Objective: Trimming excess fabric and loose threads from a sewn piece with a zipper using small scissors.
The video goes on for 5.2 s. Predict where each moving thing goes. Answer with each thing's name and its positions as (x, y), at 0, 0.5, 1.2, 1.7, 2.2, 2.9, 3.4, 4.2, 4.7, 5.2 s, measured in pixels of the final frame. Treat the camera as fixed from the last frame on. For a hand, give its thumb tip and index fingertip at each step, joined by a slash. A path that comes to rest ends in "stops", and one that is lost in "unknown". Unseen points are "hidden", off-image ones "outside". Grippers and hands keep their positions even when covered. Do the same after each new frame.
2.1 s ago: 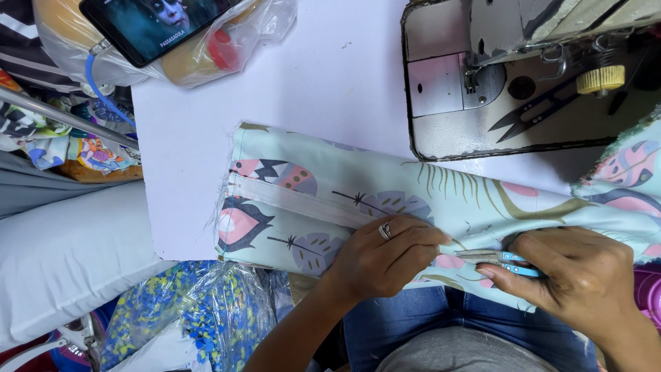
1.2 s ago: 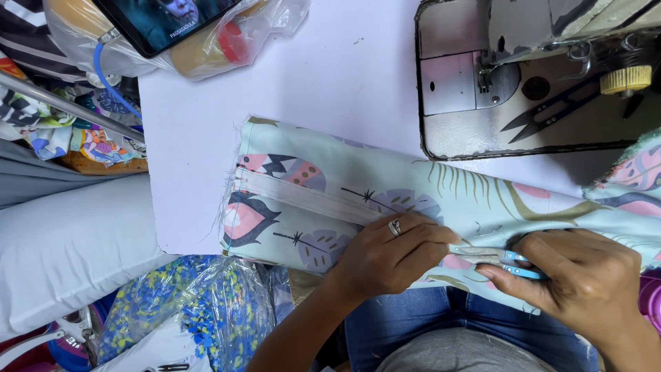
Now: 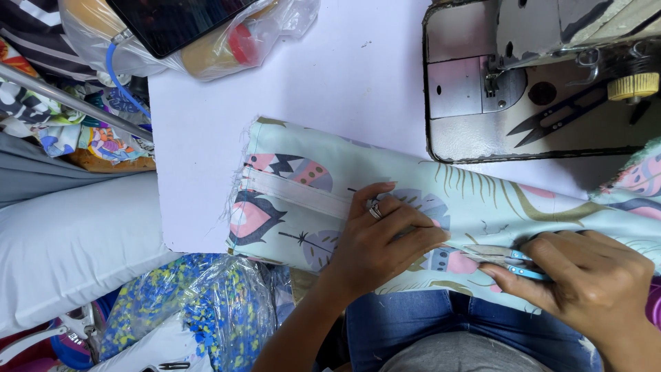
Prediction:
mint feather-print fabric piece with white zipper: (429, 205) (428, 205) (427, 204) (428, 205) (428, 204) (426, 203) (427, 202) (425, 202) (426, 213) (423, 218)
light-blue-handled thread snips: (512, 261) (503, 259) (507, 260) (508, 258) (507, 259) (505, 255) (504, 255) (497, 250) (514, 257) (482, 248)
left hand: (443, 225)/(440, 239) (444, 228)/(443, 239) (450, 243)/(435, 230) (454, 246)/(436, 235) (454, 248)/(437, 235) (457, 247)/(438, 232) (437, 233)/(432, 214) (436, 235)/(426, 218) (413, 219)/(410, 201) (414, 225)/(406, 208)
right hand: (485, 267)/(540, 268) (474, 264)/(528, 266) (477, 265)/(529, 264) (481, 260)/(538, 270) (478, 264)/(533, 266) (480, 258)/(531, 265) (478, 259)/(529, 260) (473, 252)/(520, 253) (495, 275)/(531, 245) (462, 261)/(499, 236)

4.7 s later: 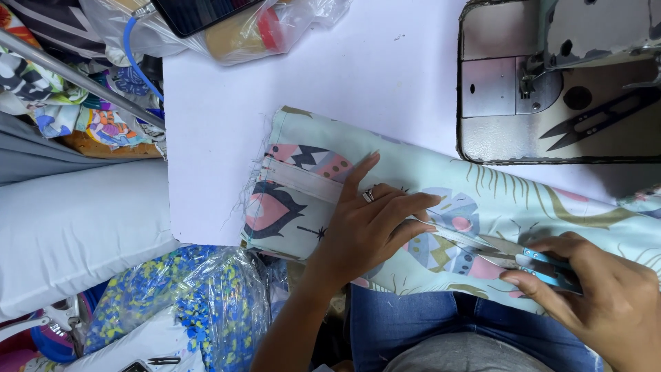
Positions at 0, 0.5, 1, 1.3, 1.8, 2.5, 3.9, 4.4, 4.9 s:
light-blue-handled thread snips: (529, 260) (499, 250) (494, 246) (492, 245) (491, 246) (499, 247) (490, 246) stops
left hand: (432, 218)/(434, 199) (433, 224)/(430, 206) (431, 224)/(420, 211) (432, 225)/(418, 215) stops
right hand: (509, 277)/(547, 249) (477, 262)/(517, 238) (473, 260)/(512, 233) (474, 259)/(513, 235) (476, 259)/(510, 238) (480, 258)/(515, 242) (468, 257)/(506, 238) (467, 260)/(504, 238) (470, 254)/(507, 240)

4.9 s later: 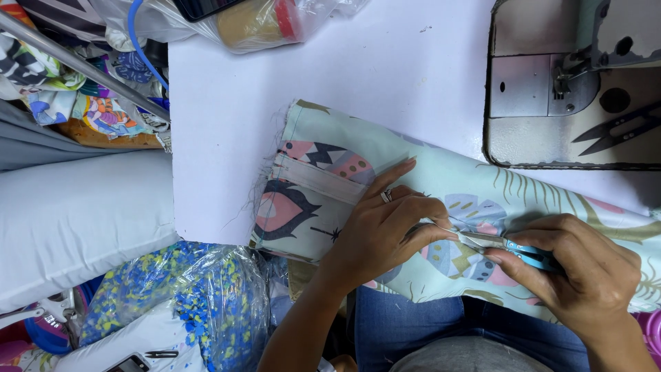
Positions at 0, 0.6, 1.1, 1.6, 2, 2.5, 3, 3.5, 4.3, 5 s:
mint feather-print fabric piece with white zipper: (459, 214) (459, 213) (459, 213) (459, 212) (460, 213) (461, 237) (475, 242) (492, 240) outside (545, 302)
light-blue-handled thread snips: (510, 247) (509, 247) (509, 247) (508, 245) (515, 245) (600, 238) (656, 255) outside outside outside
left hand: (455, 230)/(442, 219) (455, 226)/(444, 218) (455, 227)/(443, 218) (454, 226)/(442, 217) (455, 227)/(442, 218) (379, 210)/(352, 154) (347, 199)/(316, 160) (442, 219)/(447, 191) outside (517, 366)/(471, 241)
right hand: (487, 255)/(528, 242) (485, 258)/(523, 237) (484, 261)/(521, 236) (484, 256)/(519, 235) (494, 251)/(527, 236) (579, 228)/(613, 234) (640, 241)/(655, 239) outside outside (609, 359)/(619, 352)

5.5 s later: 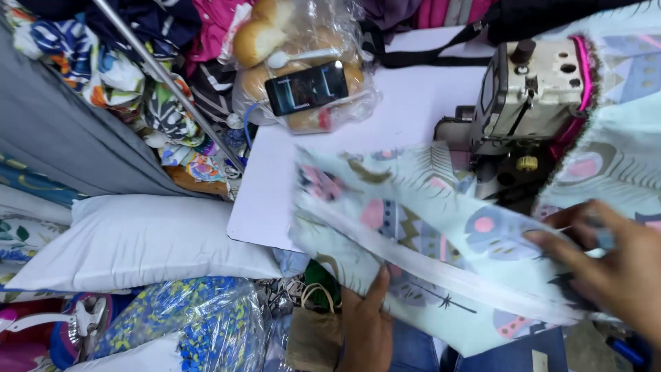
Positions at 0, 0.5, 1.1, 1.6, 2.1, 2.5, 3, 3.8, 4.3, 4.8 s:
mint feather-print fabric piece with white zipper: (429, 243) (422, 245) (432, 233) (432, 230) (436, 223) (434, 226) (433, 226) (428, 224) stops
light-blue-handled thread snips: (599, 236) (593, 263) (590, 312) (535, 314) (521, 306) (514, 306) (513, 305) (506, 305) stops
left hand: (386, 271)/(356, 241) (393, 282)/(394, 261) (497, 311)/(493, 277) (475, 293)/(454, 274) (475, 273)/(461, 279) (477, 281)/(461, 276) (478, 281)/(455, 273) (453, 276)/(440, 261) stops
right hand: (540, 237)/(560, 223) (534, 265)/(589, 279) (610, 319)/(580, 331) (522, 321)/(523, 296) (504, 319)/(511, 299) (502, 319)/(508, 297) (500, 316)/(508, 299) (494, 316)/(510, 300) (490, 317)/(507, 301) (490, 315)/(506, 303)

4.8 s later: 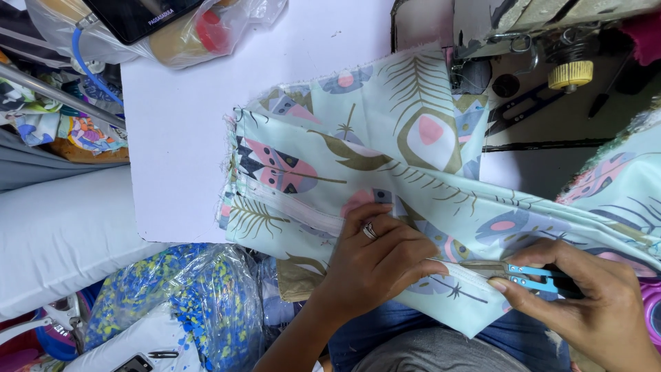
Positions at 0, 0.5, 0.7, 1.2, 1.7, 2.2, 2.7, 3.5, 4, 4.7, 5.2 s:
light-blue-handled thread snips: (516, 275) (526, 277) (515, 275) (512, 273) (518, 275) (506, 273) (497, 270) (494, 267) (497, 269) (505, 272) (492, 267)
left hand: (451, 262)/(430, 251) (451, 264)/(429, 249) (451, 265)/(429, 249) (451, 264)/(429, 251) (452, 265)/(428, 250) (453, 265)/(428, 251) (420, 259)/(400, 241) (408, 249)/(386, 234) (404, 245)/(387, 234) stops
right hand: (498, 288)/(517, 270) (506, 284)/(529, 263) (499, 286)/(522, 265) (496, 287)/(515, 265) (499, 286)/(522, 263) (489, 287)/(509, 264) (483, 284)/(502, 259) (477, 280)/(498, 257) (480, 281)/(501, 260) (486, 282)/(504, 260) (473, 275)/(494, 258)

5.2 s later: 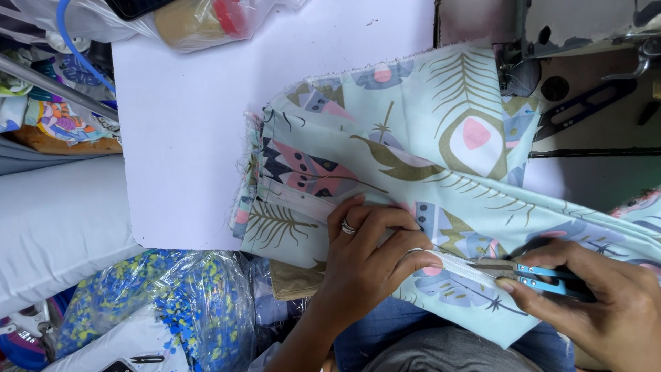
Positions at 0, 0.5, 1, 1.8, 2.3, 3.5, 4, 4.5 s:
light-blue-handled thread snips: (527, 276) (518, 273) (532, 274) (516, 271) (515, 271) (509, 269) (510, 267) (577, 238)
left hand: (442, 254)/(425, 246) (443, 251)/(423, 248) (444, 251)/(426, 249) (446, 250)/(427, 247) (445, 246)/(427, 250) (450, 254)/(426, 246) (453, 253)/(426, 244) (485, 334)/(498, 272)
right hand: (507, 284)/(529, 267) (501, 286)/(521, 266) (512, 281)/(531, 266) (499, 284)/(518, 259) (495, 279)/(513, 261) (490, 284)/(512, 256) (491, 281)/(510, 255) (552, 242)/(577, 228)

